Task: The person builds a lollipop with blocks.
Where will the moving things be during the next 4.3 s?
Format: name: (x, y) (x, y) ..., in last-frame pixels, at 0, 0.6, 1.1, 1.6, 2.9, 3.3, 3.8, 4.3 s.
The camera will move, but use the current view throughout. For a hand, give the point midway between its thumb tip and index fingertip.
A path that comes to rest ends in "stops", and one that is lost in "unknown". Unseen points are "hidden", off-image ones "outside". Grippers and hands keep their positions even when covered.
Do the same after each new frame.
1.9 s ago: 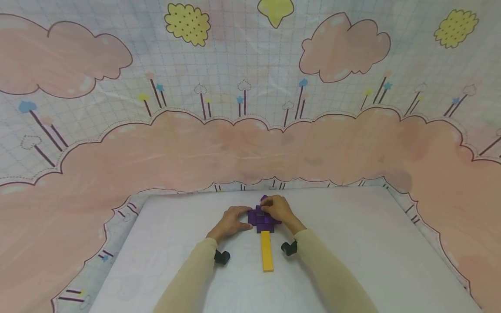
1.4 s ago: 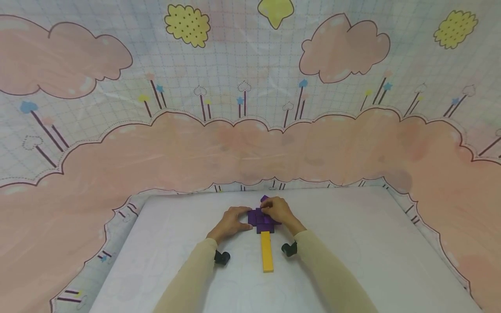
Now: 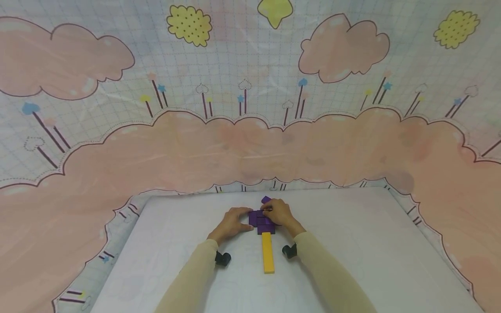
right hand: (257, 211) (257, 203) (262, 194) (269, 192) (270, 204) (269, 203) (267, 202) (267, 198)

